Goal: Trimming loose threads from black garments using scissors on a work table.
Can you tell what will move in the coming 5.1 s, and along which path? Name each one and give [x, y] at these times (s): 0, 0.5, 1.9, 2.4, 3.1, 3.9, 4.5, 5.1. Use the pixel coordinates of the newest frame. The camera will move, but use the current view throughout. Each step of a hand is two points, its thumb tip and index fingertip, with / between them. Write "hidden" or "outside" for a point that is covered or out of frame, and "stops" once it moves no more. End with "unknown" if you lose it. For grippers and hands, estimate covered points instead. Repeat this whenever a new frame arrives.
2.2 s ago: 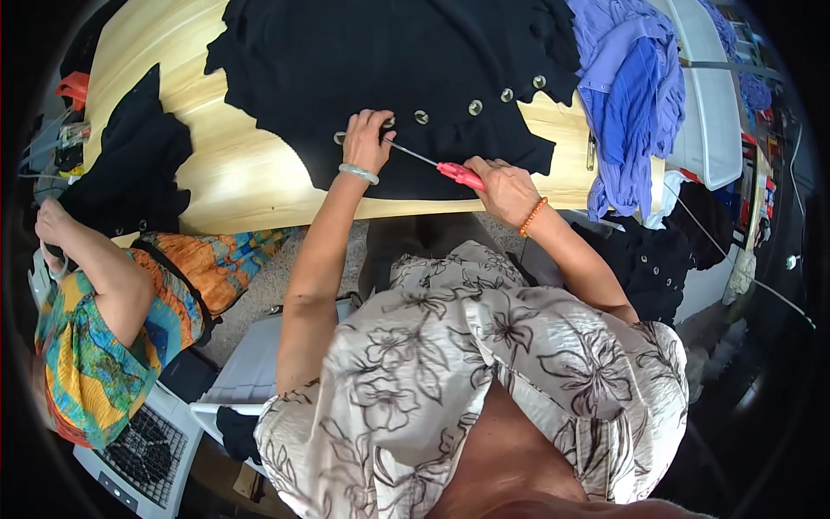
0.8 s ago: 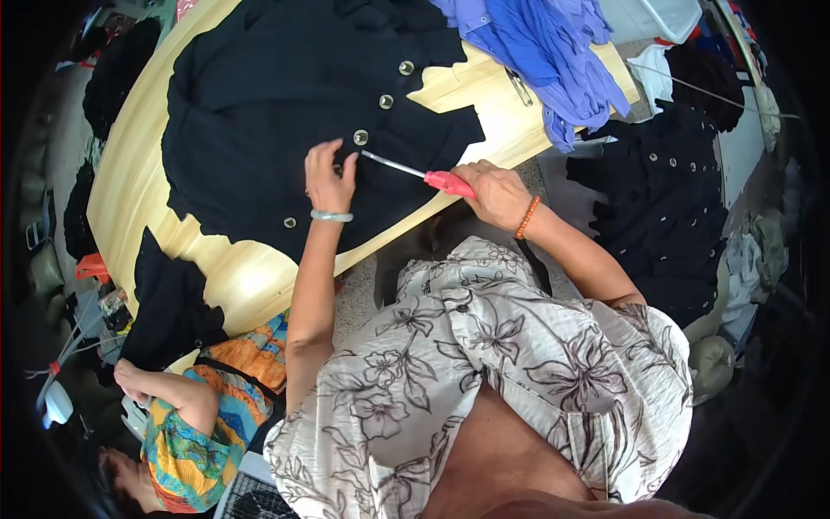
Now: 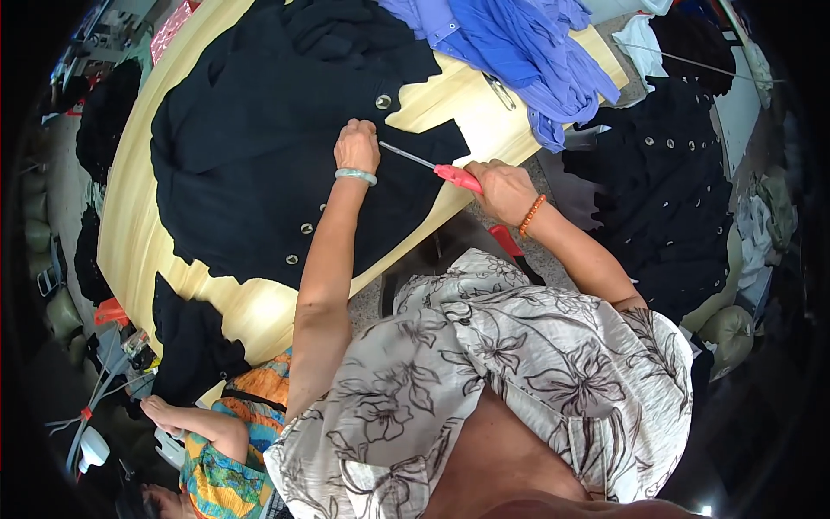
red air blow gun with metal nozzle: [458, 176] [479, 171] [214, 99] [422, 102] [328, 135] [319, 181] outside [344, 79]
black buttoned cardigan: [296, 145] [298, 138] [294, 202] [350, 201] [382, 224] stops
black buttoned cardigan: hidden hidden [173, 246] [173, 246] [173, 246] [221, 169] [180, 186] [168, 194]
left hand: [372, 134]/[371, 128] [397, 102]/[387, 80] [354, 273]/[348, 252] [340, 274]/[328, 258] [308, 253]/[295, 248] [198, 204]/[188, 211] [171, 198]/[167, 206] [205, 200]/[195, 194]
right hand: [477, 188]/[475, 177] [489, 181]/[487, 165] [228, 155]/[246, 99] [416, 134]/[419, 116] [343, 141]/[346, 135] [333, 202]/[335, 178] outside [363, 77]/[342, 57]

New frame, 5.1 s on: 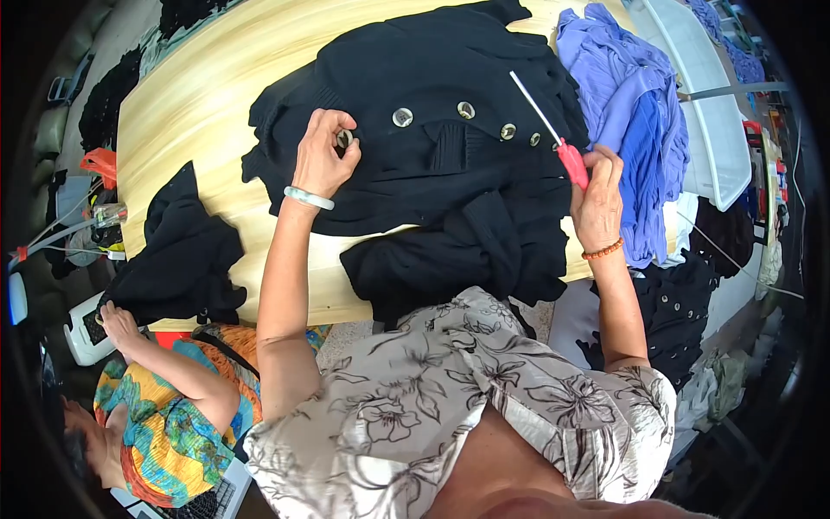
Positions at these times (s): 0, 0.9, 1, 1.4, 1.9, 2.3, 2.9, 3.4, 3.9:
red air blow gun with metal nozzle: [572, 162] [508, 196] [498, 198] [537, 191] [554, 196] [548, 205] [577, 213] [592, 222] [558, 189]
black buttoned cardigan: [415, 123] [424, 117] [436, 112] [479, 111] [512, 112] [508, 118] [506, 118] [447, 111] [429, 120]
left hand: [353, 140]/[349, 126] [408, 129]/[406, 113] [404, 135]/[401, 124] [459, 132]/[459, 107] [494, 144]/[502, 121] [483, 139]/[492, 129] [531, 146]/[539, 131] [542, 149]/[546, 143] [334, 139]/[327, 113]
right hand: [582, 171]/[589, 151] [512, 210]/[518, 197] [503, 214]/[511, 198] [540, 204]/[543, 190] [558, 205]/[559, 193] [555, 217]/[557, 207] [580, 222]/[582, 214] [590, 232]/[591, 222] [555, 196]/[556, 177]

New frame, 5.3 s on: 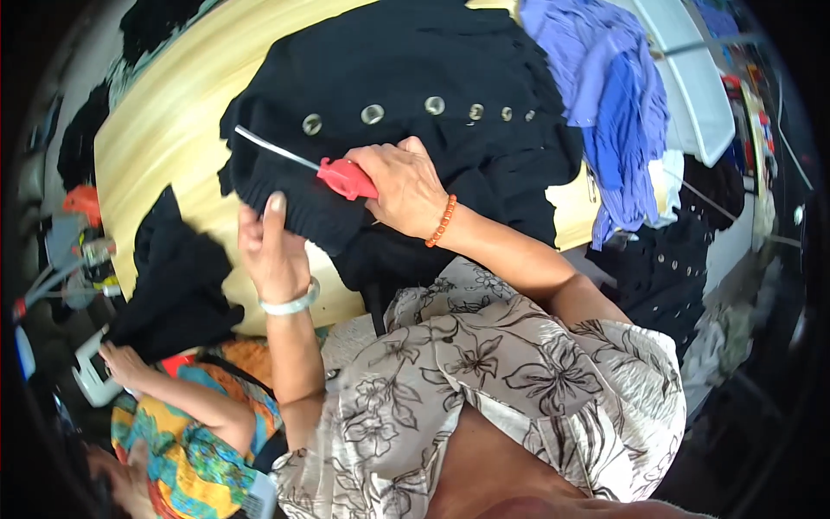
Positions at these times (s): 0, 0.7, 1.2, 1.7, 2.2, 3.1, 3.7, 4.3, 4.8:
red air blow gun with metal nozzle: [346, 178] [504, 112] [589, 61] [569, 106] [562, 131] [523, 126] [370, 159] [433, 151] [513, 146]
black buttoned cardigan: [402, 117] [401, 112] [392, 119] [406, 107] [391, 102] stops
left hand: [278, 197]/[261, 172] [362, 250]/[364, 198] [271, 148]/[281, 139] [350, 107]/[348, 79] [504, 120]/[509, 85] [454, 129]/[443, 81] [322, 151]/[282, 124] [397, 127]/[390, 90] [423, 126]/[417, 89]
right hand: [366, 193]/[353, 162] [516, 135]/[517, 103] [583, 77]/[596, 54] [565, 115]/[574, 110] [560, 142]/[571, 135] [520, 144]/[532, 128] [384, 173]/[404, 158] [432, 168]/[446, 148] [504, 163]/[526, 152]

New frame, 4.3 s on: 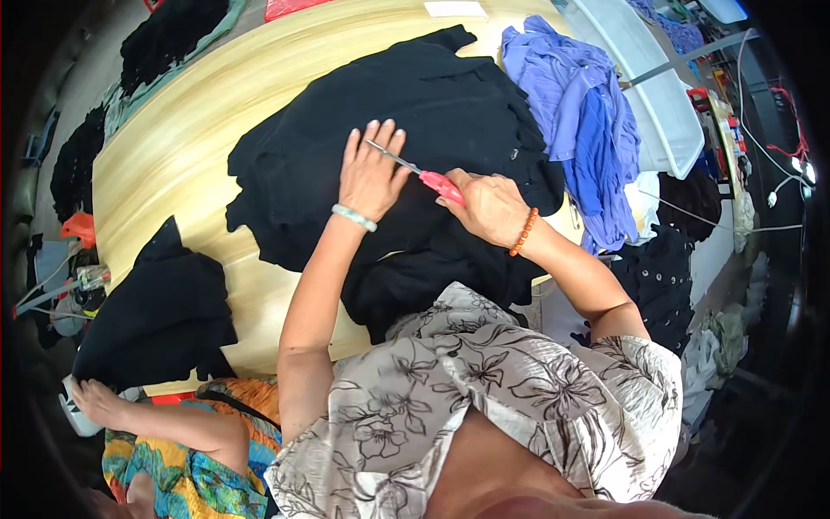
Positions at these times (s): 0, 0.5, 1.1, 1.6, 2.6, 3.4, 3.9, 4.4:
red air blow gun with metal nozzle: [441, 186] [509, 179] [420, 233] [419, 257] [528, 292] [522, 111] [568, 67] [531, 171]
black buttoned cardigan: [389, 143] [389, 143] [387, 152] [391, 145] [439, 263] [445, 272] stops
black buttoned cardigan: hidden hidden hidden hidden [388, 160] [404, 148] [409, 143] [392, 157]
left hand: [405, 167]/[400, 132] [427, 166]/[422, 132] [297, 178]/[250, 145] [290, 167]/[266, 156] [345, 321]/[339, 320] [346, 186]/[342, 170] [276, 136]/[290, 116] [328, 180]/[329, 167]
right hand: [441, 201]/[452, 183] [502, 194]/[520, 184] [423, 244]/[428, 225] [427, 266]/[429, 247] [538, 295]/[537, 284] [511, 135]/[525, 131] [550, 86]/[571, 80] [533, 180]/[538, 169]

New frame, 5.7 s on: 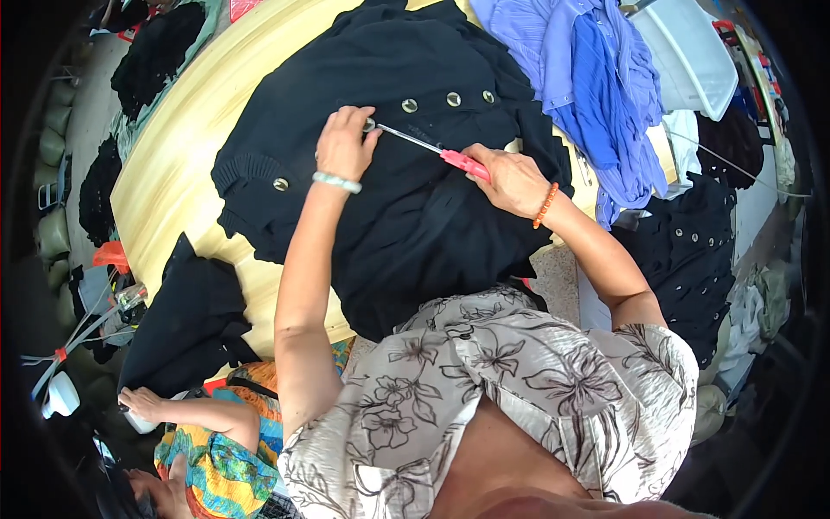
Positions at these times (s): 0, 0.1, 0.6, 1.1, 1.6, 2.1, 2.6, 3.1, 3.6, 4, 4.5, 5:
red air blow gun with metal nozzle: [464, 163] [466, 164] [491, 161] [516, 161] [549, 163] [561, 167] [494, 128] [399, 82] [376, 6] [378, 113] [501, 86] [532, 16]
black buttoned cardigan: [370, 123] [370, 125] [382, 116] [392, 110] [395, 111] [369, 127] [354, 130] [338, 142] [333, 145] [330, 143] [342, 144] [367, 134]
left hand: [376, 129]/[373, 113] [373, 127]/[371, 114] [409, 112]/[406, 97] [449, 107]/[446, 91] [486, 109]/[490, 93] [489, 124]/[489, 100] [302, 166]/[300, 148] [292, 185]/[286, 169] [237, 125]/[226, 120] [289, 175]/[286, 149] [293, 275]/[296, 261] [231, 175]/[232, 171]
right hand: [471, 174]/[468, 156] [478, 175]/[476, 159] [499, 170]/[497, 155] [522, 168]/[520, 156] [551, 173]/[556, 164] [558, 176]/[559, 167] [482, 141]/[511, 141] [417, 113]/[411, 81] [402, 29]/[403, 13] [391, 133]/[393, 111] [513, 123]/[506, 96] [535, 31]/[544, 27]

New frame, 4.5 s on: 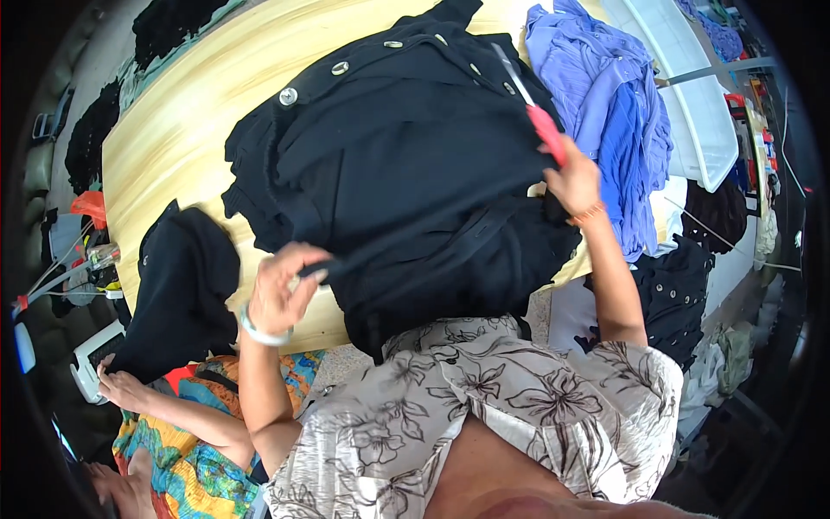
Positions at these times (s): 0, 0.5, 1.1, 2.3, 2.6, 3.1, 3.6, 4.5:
red air blow gun with metal nozzle: [547, 132] [586, 75] [579, 152] [399, 190] [506, 160] [548, 143] [524, 159] [468, 205]
black buttoned cardigan: [389, 149] [405, 144] [408, 128] [408, 128] [408, 128] [408, 128] [408, 128] [381, 139]
left hand: [318, 276]/[324, 262] [256, 149]/[257, 146] [500, 124]/[505, 93] [310, 147]/[293, 127] [405, 132]/[400, 95] [487, 132]/[486, 97] [410, 122]/[382, 85] [284, 124]/[279, 99]
right hand: [549, 169]/[549, 143] [586, 89]/[593, 87] [576, 165]/[585, 152] [425, 199]/[428, 183] [514, 177]/[517, 156] [554, 160]/[561, 150] [529, 175]/[532, 154] [476, 217]/[472, 199]

